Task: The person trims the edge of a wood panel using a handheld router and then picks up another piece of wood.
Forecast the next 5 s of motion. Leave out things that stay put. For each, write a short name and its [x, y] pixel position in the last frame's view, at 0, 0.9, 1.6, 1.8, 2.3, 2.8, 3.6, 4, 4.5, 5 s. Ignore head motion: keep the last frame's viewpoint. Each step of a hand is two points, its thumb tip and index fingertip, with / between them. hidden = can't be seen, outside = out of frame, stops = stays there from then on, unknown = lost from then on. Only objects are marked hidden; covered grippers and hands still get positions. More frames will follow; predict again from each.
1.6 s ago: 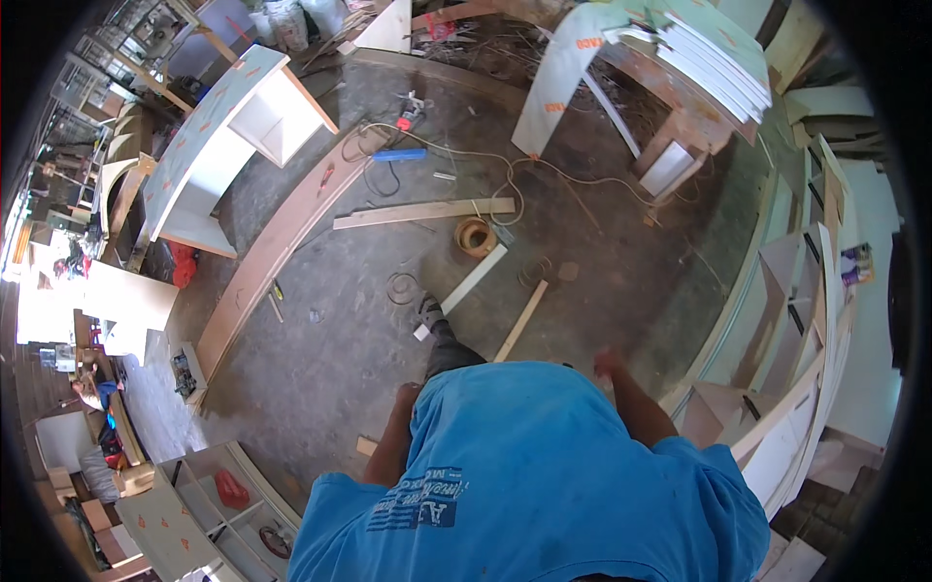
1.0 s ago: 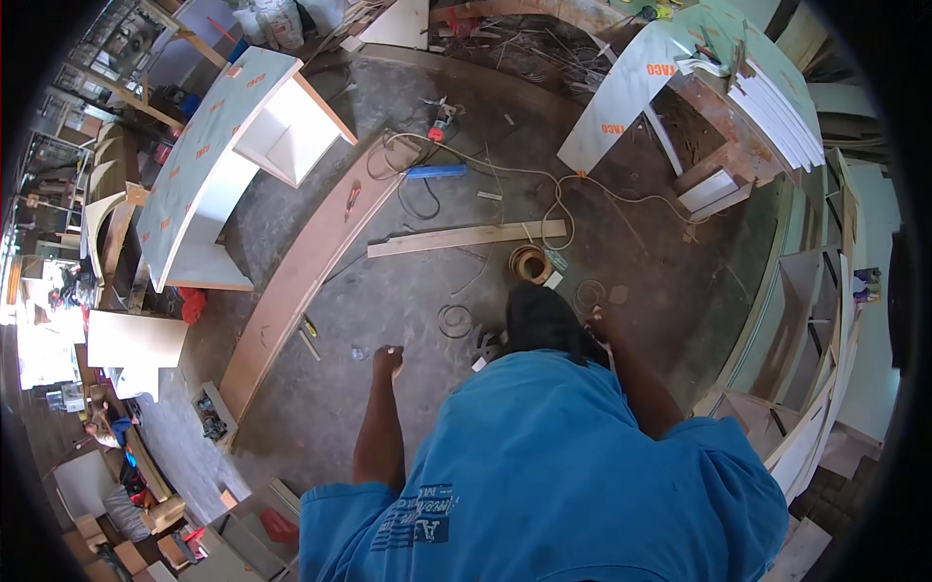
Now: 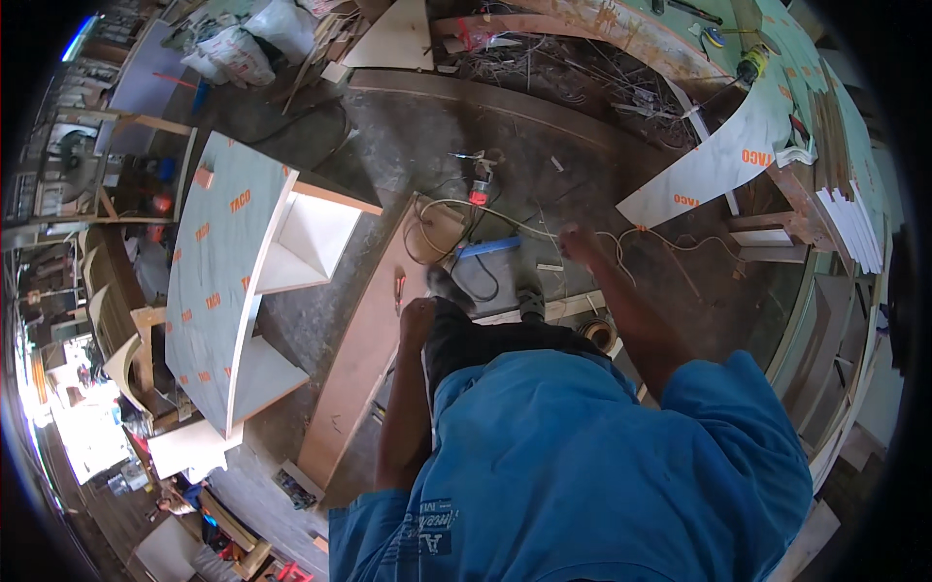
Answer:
red and silver trim router with edge guide: [481, 179] [481, 179] [482, 183] [472, 183] [455, 193] [482, 50] [520, 100] [513, 98] [493, 109] [506, 115]
left hand: [432, 300]/[428, 300] [455, 217]/[447, 220] [485, 197]/[471, 190] [473, 206]/[467, 200] [447, 225]/[451, 220] [477, 72]/[491, 91] [529, 130]/[528, 142] [526, 128]/[534, 125] [515, 126]/[520, 136] [525, 142]/[530, 138]
right hand: [559, 238]/[560, 241] [499, 302]/[528, 296] [516, 301]/[548, 299] [508, 304]/[538, 298] [506, 271]/[514, 271] [515, 85]/[520, 85] [535, 151]/[541, 147] [541, 149]/[539, 158] [539, 148]/[540, 155] [536, 150]/[541, 148]

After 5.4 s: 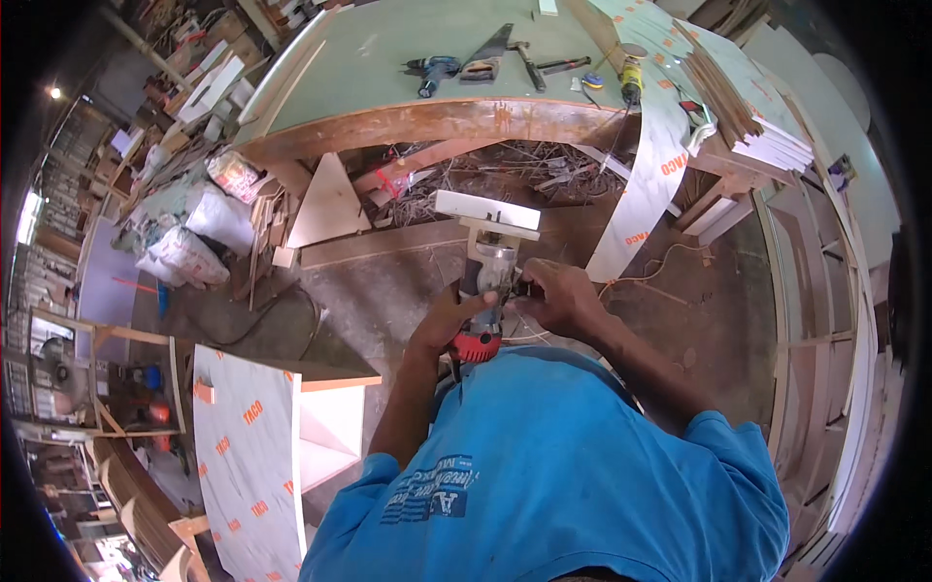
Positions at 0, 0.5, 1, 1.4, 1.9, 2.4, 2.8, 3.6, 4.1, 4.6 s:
red and silver trim router with edge guide: [485, 276] [496, 272] [517, 216] [559, 227] [573, 238] [569, 245] [569, 255] [554, 270] [549, 264] [562, 273]
left hand: [493, 296]/[495, 280] [496, 302]/[500, 272] [551, 254]/[534, 209] [593, 274]/[584, 230] [600, 279]/[593, 233] [591, 281]/[585, 247] [565, 275]/[565, 241] [552, 284]/[563, 267] [546, 279]/[553, 259] [554, 280]/[561, 266]
right hand: [515, 300]/[535, 280] [523, 313]/[529, 288] [514, 314]/[540, 247] [541, 336]/[560, 278] [554, 344]/[561, 286] [558, 350]/[551, 300] [607, 278]/[609, 249] [597, 275]/[588, 271] [589, 266]/[584, 272] [589, 291]/[598, 277]

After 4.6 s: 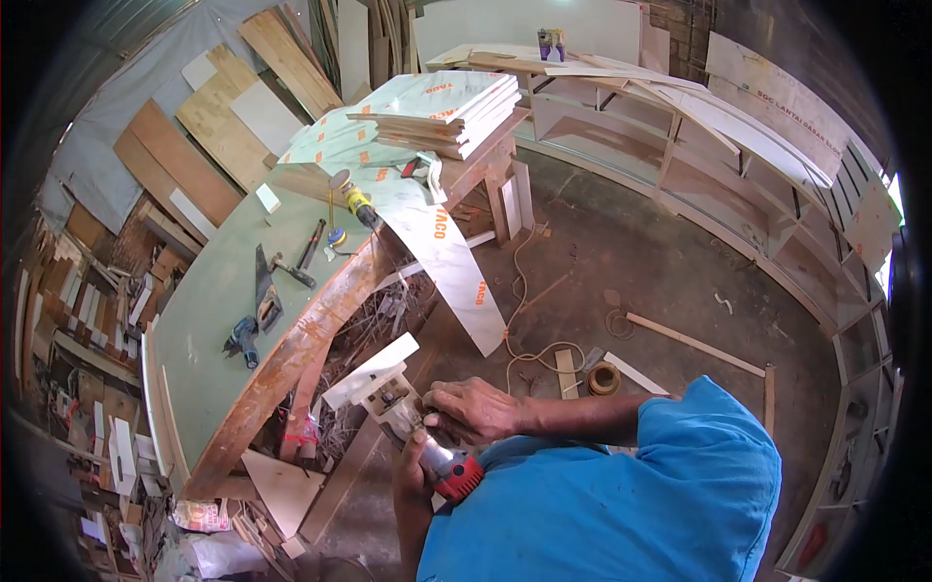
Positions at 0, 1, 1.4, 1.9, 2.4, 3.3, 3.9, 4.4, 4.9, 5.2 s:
red and silver trim router with edge guide: [414, 428] [421, 416] [414, 421] [409, 421] [403, 415] [395, 412] [403, 411] [410, 408] [416, 404] [409, 411]
left hand: [416, 435]/[420, 413] [443, 429]/[439, 406] [443, 434]/[431, 406] [442, 435]/[431, 408] [431, 429]/[424, 399] [431, 432]/[411, 399] [419, 412]/[409, 396] [425, 403]/[426, 400] [427, 400]/[432, 401] [416, 403]/[425, 403]
right hand: [431, 427]/[431, 409] [441, 400]/[454, 412] [445, 427]/[442, 405] [441, 424]/[438, 411] [433, 421]/[427, 401] [415, 423]/[419, 415] [437, 404]/[437, 392] [451, 410]/[449, 401] [454, 397]/[449, 392] [438, 408]/[439, 394]

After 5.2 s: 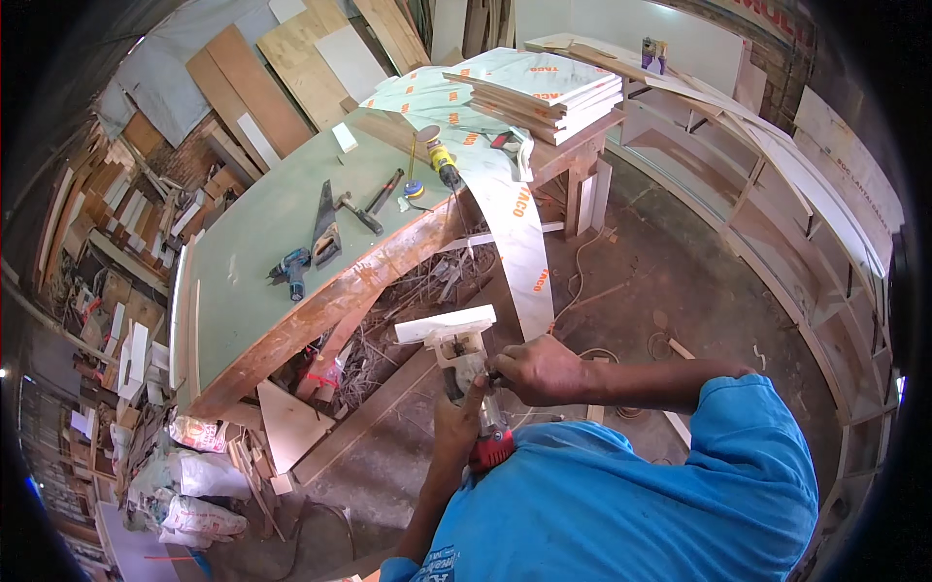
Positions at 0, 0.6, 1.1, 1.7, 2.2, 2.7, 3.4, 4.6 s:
left hand: [483, 375]/[485, 377] [496, 388]/[489, 376] [499, 400]/[476, 377] [496, 403]/[471, 383] [498, 410]/[470, 387] [505, 419]/[476, 394] [500, 415]/[476, 392] [465, 397]/[473, 382]
right hand: [502, 386]/[505, 371] [518, 395]/[511, 384] [523, 401]/[514, 387] [520, 401]/[509, 382] [515, 373]/[517, 365] [456, 231]/[501, 252] [506, 378]/[508, 363] [492, 402]/[494, 377]

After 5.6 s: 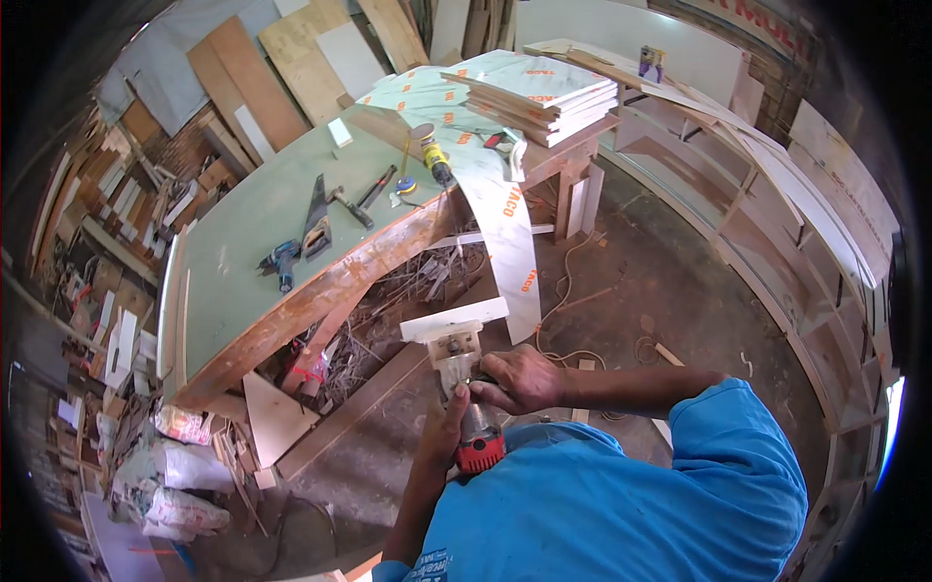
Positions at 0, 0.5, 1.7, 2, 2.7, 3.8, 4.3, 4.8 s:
red and silver trim router with edge guide: [465, 386] [460, 381] [366, 375] [386, 382] [453, 391] [494, 409] [502, 405] [455, 363]
left hand: [457, 387]/[475, 385] [471, 386]/[471, 374] [368, 390]/[377, 354] [401, 417]/[405, 353] [458, 423]/[427, 374] [469, 410]/[485, 389] [482, 404]/[492, 376] [473, 417]/[456, 372]
right hand: [478, 398]/[484, 378] [474, 375]/[479, 390] [460, 440]/[446, 405] [452, 459]/[428, 404] [513, 320]/[515, 339] [559, 362]/[558, 370] [564, 359]/[568, 360] [555, 304]/[530, 287]

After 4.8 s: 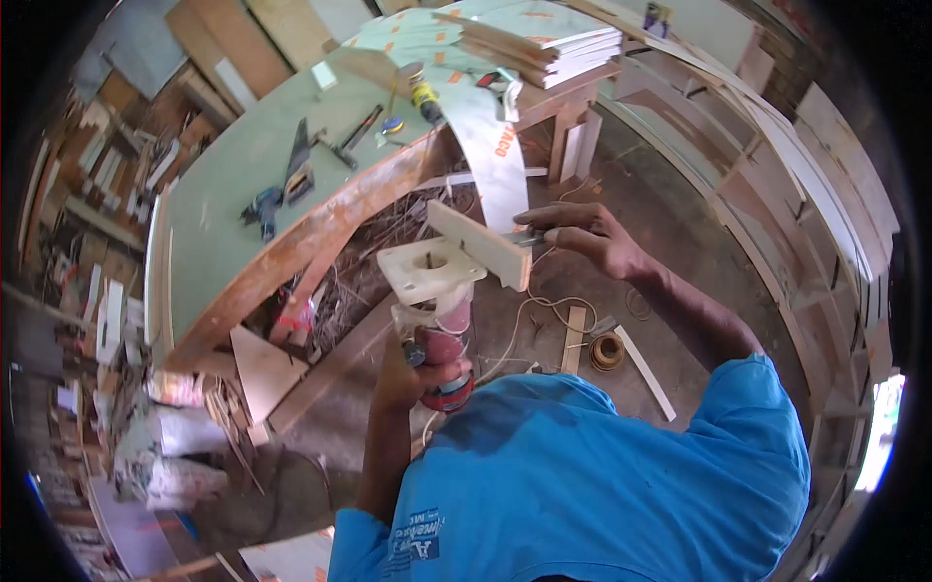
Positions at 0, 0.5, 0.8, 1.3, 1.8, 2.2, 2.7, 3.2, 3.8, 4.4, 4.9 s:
red and silver trim router with edge guide: [440, 313] [430, 337] [435, 336] [439, 337] [449, 333] [448, 334] [517, 314] [574, 338] [585, 362] [599, 363] [600, 357]
left hand: [460, 371]/[441, 321] [456, 390]/[447, 342] [458, 390]/[456, 349] [461, 384]/[463, 344] [473, 382]/[467, 331] [473, 371]/[445, 308] [533, 335]/[520, 274] [584, 356]/[593, 304] [584, 384]/[605, 329] [600, 393]/[624, 334] [601, 384]/[625, 327]
right hand: [549, 249]/[521, 230] [520, 246]/[506, 244] [524, 276]/[519, 264] [519, 272]/[512, 260] [522, 277]/[517, 257] [531, 291]/[518, 263] [614, 307]/[609, 301] [662, 381]/[653, 370] [666, 421]/[664, 409] [676, 419]/[676, 405] [678, 416]/[677, 402]

